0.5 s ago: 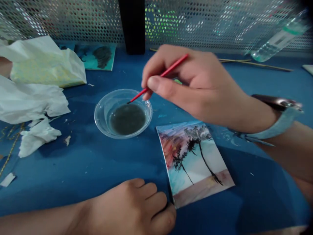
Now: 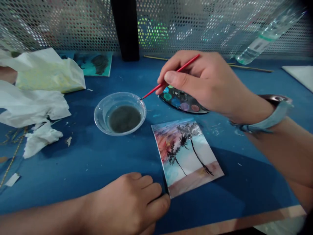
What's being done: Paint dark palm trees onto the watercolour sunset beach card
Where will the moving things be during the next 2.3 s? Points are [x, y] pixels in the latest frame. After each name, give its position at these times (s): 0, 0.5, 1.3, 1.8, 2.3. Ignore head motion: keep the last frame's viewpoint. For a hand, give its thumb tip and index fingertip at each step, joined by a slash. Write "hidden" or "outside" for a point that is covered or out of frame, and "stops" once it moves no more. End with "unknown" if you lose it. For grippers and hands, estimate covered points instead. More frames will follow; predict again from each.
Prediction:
red paintbrush: [170, 77] [158, 87] [145, 73] hidden hidden
small crumpled white tissue: [42, 139] [42, 139] [34, 134] [103, 116] [68, 114]
left hand: [154, 215]/[164, 210] [152, 214]/[164, 208] [45, 132]/[33, 132] [105, 105]/[90, 128] [68, 101]/[60, 129]
right hand: [155, 78]/[156, 90] [154, 80]/[156, 89] [147, 53]/[142, 76] unknown

